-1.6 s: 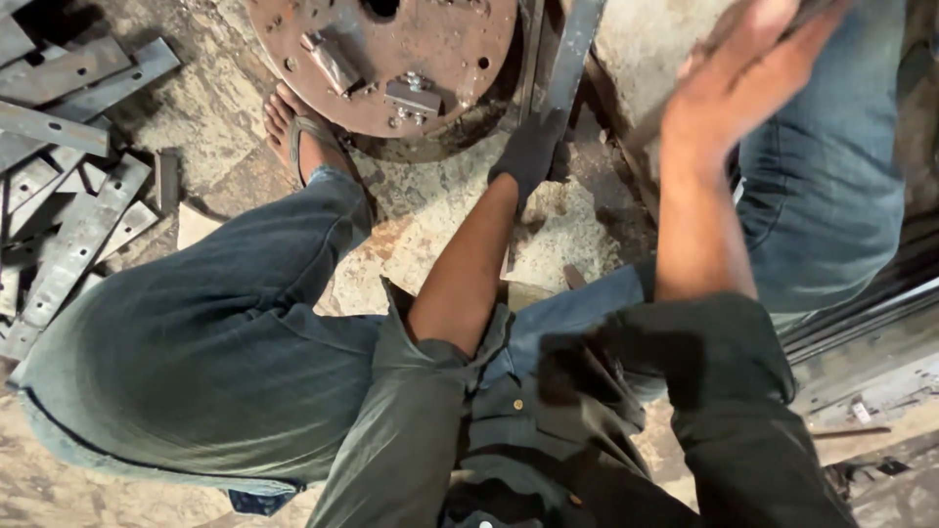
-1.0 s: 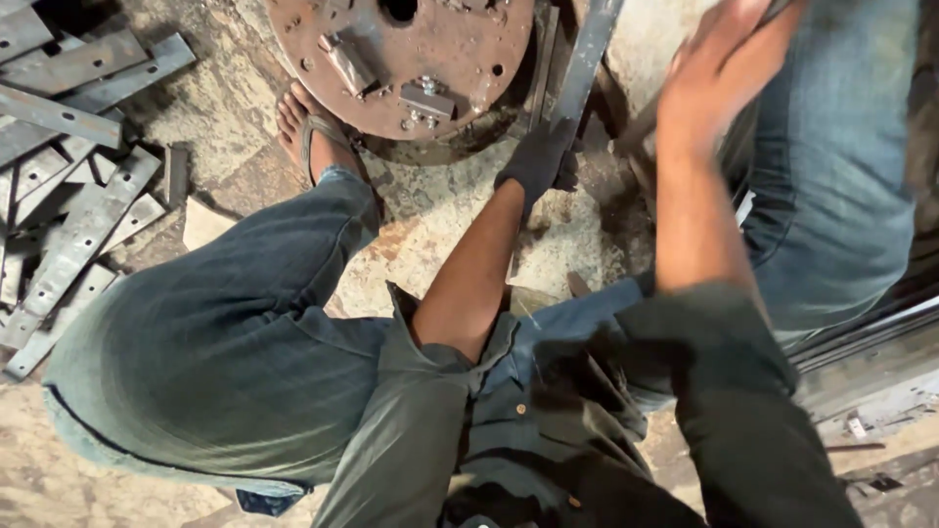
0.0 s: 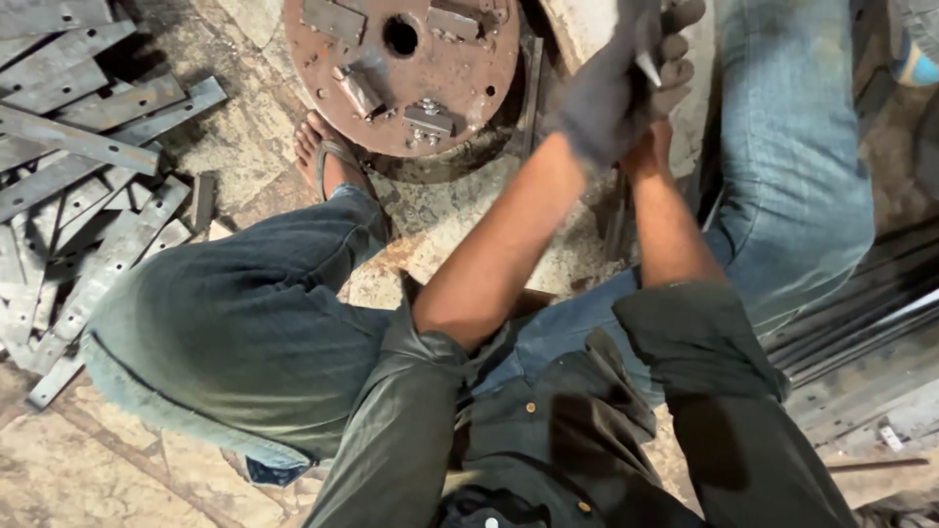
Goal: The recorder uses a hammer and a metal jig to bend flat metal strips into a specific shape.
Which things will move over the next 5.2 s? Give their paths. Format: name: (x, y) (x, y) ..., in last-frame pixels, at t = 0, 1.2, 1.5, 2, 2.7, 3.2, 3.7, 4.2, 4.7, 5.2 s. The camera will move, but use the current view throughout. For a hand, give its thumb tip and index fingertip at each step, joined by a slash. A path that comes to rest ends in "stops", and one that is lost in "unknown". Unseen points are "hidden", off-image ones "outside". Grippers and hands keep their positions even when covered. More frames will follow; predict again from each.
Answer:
blue-headed hammer with steel handle: (646, 125) (663, 73) (631, 61) (623, 69) (650, 73) (657, 60) (653, 60) (651, 58) (644, 63) (643, 61)
flat steel strip with holes: (644, 51) (574, 51) (583, 68) (586, 71) (581, 41) (608, 11) (615, 18) (563, 21) (570, 26) outside
left hand: (629, 7)/(709, 13) (554, 98)/(569, 119) (569, 125)/(577, 144) (577, 198)/(570, 217) (574, 110)/(582, 133) outside/(634, 27) (604, 1)/(628, 43) (546, 103)/(555, 117) (574, 60)/(589, 91) (593, 2)/(618, 34)
right hand: (648, 78)/(630, 63) (651, 69)/(638, 99) (624, 60)/(628, 65) (610, 64)/(621, 80) (635, 73)/(646, 95) (650, 71)/(629, 82) (655, 72)/(629, 75) (632, 61)/(637, 83) (631, 59)/(631, 81) (627, 77)/(618, 74)

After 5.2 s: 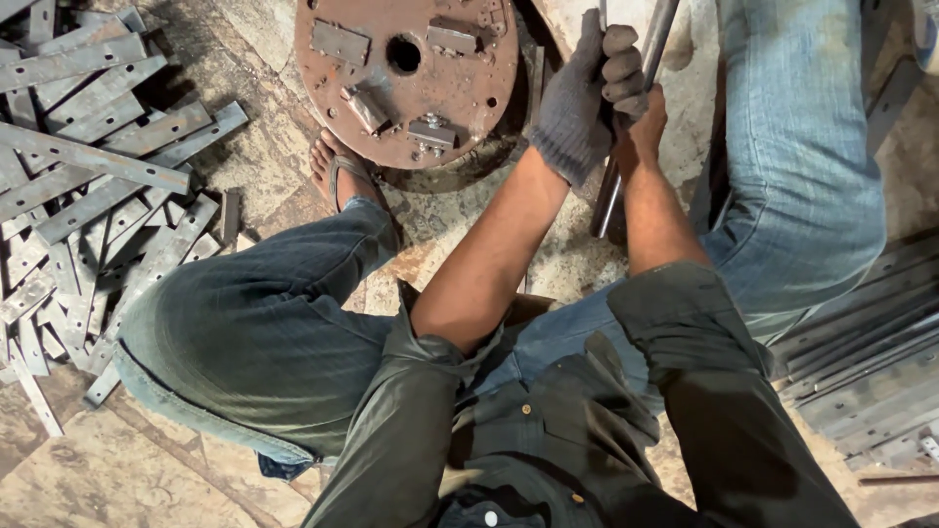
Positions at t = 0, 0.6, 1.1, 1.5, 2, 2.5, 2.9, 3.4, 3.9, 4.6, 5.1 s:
blue-headed hammer with steel handle: (648, 70) (628, 148) (660, 70) (637, 78) (621, 73) (628, 87) stops
flat steel strip with holes: (603, 12) (627, 9) (634, 12) (580, 16) (590, 18) outside (401, 30) (64, 69) stops
thin steel straightedge bar: (536, 95) (536, 95) (536, 95) (536, 95) (536, 95) (536, 95) (536, 95) (536, 95) (536, 95) (536, 95) (529, 165)
left hand: (586, 17)/(611, 47) outside/(623, 18) (619, 18)/(652, 46) (565, 55)/(575, 68) (567, 93)/(576, 107) (522, 131)/(540, 151) (542, 147)/(557, 169) (534, 155)/(531, 175) (529, 174)/(510, 174) (538, 180)/(514, 176) (521, 179)/(517, 176)
right hand: (632, 87)/(623, 84) (611, 86)/(624, 62) (614, 97)/(645, 93) (619, 90)/(651, 92) (613, 68)/(627, 67) (576, 109)/(585, 79) (335, 130)/(325, 87) (433, 188)/(445, 143) (857, 56)/(897, 28) (847, 119)/(868, 115) (879, 153)/(907, 149)

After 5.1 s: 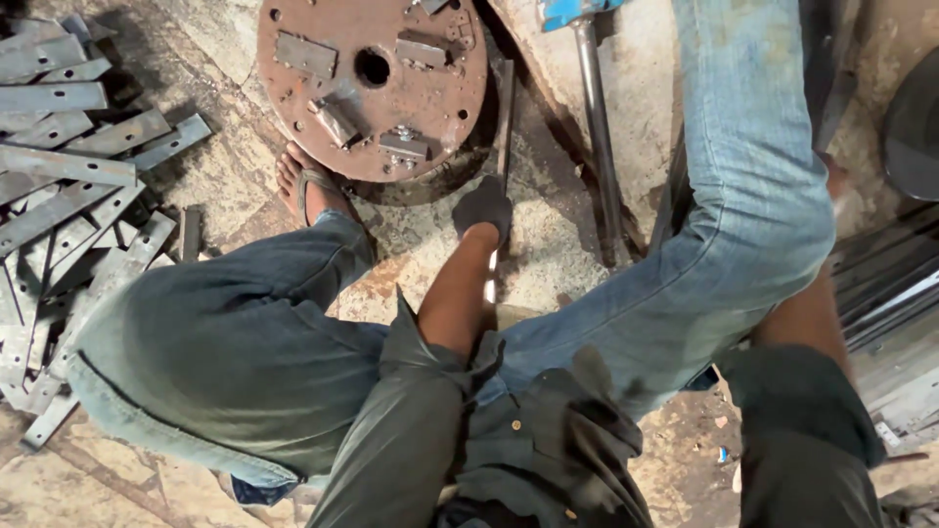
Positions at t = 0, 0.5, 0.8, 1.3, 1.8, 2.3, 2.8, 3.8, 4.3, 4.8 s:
flat steel strip with holes: (836, 103) (748, 121) (657, 141) (602, 124) (602, 128) (607, 129) (605, 130) (615, 137) (619, 134) (605, 129)
thin steel straightedge bar: (500, 176) (512, 169) (539, 139) (571, 152) stops
left hand: (496, 195)/(492, 192) (519, 195)/(509, 189) (544, 131)/(539, 131) (580, 90)/(584, 82) (580, 91)/(579, 64) (587, 91)/(584, 67) (585, 97)/(585, 73) (580, 95)/(583, 73) (571, 90)/(573, 67) (579, 95)/(580, 68)

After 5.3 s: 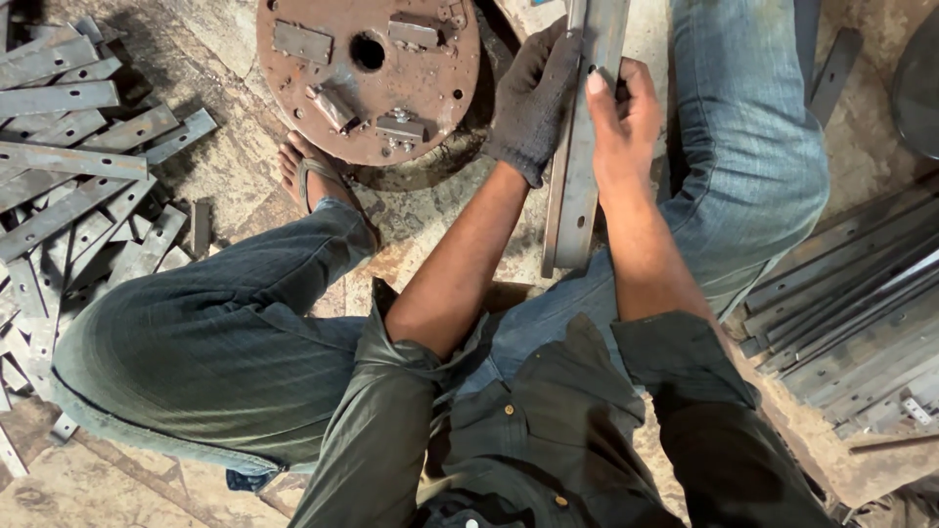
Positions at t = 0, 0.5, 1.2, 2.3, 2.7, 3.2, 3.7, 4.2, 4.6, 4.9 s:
blue-headed hammer with steel handle: (573, 57) (573, 57) (573, 57) (573, 57) (573, 57) (573, 57) (573, 57) (589, 59) (553, 63) (502, 74)
flat steel strip with holes: (597, 82) (601, 79) (601, 80) (577, 90) (527, 104) (451, 126) (429, 102) (426, 110) stops
thin steel straightedge bar: (563, 111) (567, 112) (568, 116) (499, 94) (466, 157) (447, 148) stops
left hand: (571, 49)/(571, 20) (576, 52)/(576, 26) (575, 53)/(573, 29) (513, 103)/(503, 101) (485, 172)/(476, 174) (437, 141)/(446, 155) (428, 149)/(428, 159) (424, 148)/(428, 165) (423, 145)/(422, 164) (425, 146)/(421, 167)
right hand: (595, 80)/(599, 75) (598, 76)/(600, 70) (598, 78)/(599, 64) (575, 84)/(580, 82) (523, 104)/(537, 104) (441, 115)/(454, 109) (423, 118)/(438, 109) (585, 79)/(613, 55) (552, 70)/(566, 84) (502, 95)/(523, 106)

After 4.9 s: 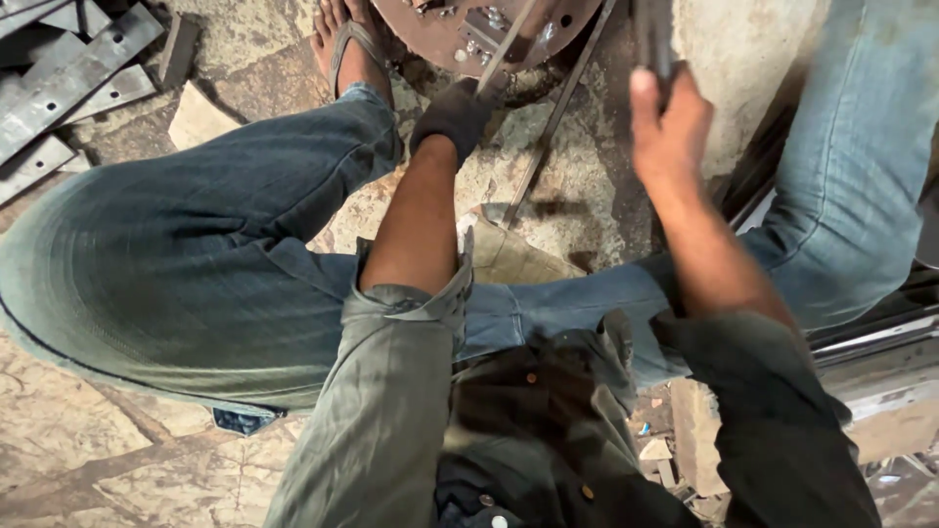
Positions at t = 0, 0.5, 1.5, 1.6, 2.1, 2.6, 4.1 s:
blue-headed hammer with steel handle: (657, 51) (720, 54) (599, 34) (598, 52) (606, 33) (651, 45) (564, 50)
flat steel strip with holes: (512, 32) (515, 31) (510, 22) (525, 34) (519, 23) (525, 7) (498, 22)
left hand: (502, 76)/(477, 92) (498, 79)/(479, 92) (497, 85)/(482, 95) (496, 94)/(483, 102) (495, 89)/(476, 105) (502, 71)/(481, 91) (491, 57)/(474, 64)
right hand: (638, 74)/(643, 91) (688, 69)/(670, 88) (598, 61)/(625, 82) (599, 79)/(626, 94) (609, 61)/(623, 82) (621, 78)/(629, 93) (566, 80)/(592, 100)

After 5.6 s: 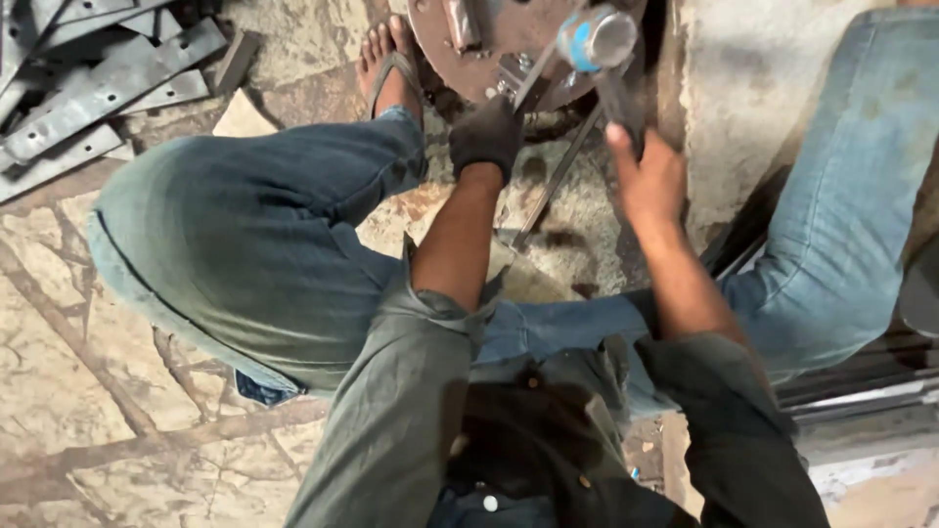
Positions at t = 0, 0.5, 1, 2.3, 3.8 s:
blue-headed hammer with steel handle: (618, 100) (757, 117) (752, 129) stops
flat steel strip with holes: (544, 62) (571, 40) (710, 94) (727, 151) (721, 142)
thin steel straightedge bar: (569, 151) (569, 151) (569, 151) (679, 172) (687, 161)
left hand: (517, 113)/(500, 119) (535, 131)/(511, 117) (629, 180)/(602, 157) (717, 86)/(724, 65) (718, 73)/(729, 54)
right hand: (609, 133)/(628, 140) (735, 130)/(766, 140) (689, 96)/(700, 94) (726, 153)/(723, 160) (716, 147)/(710, 153)

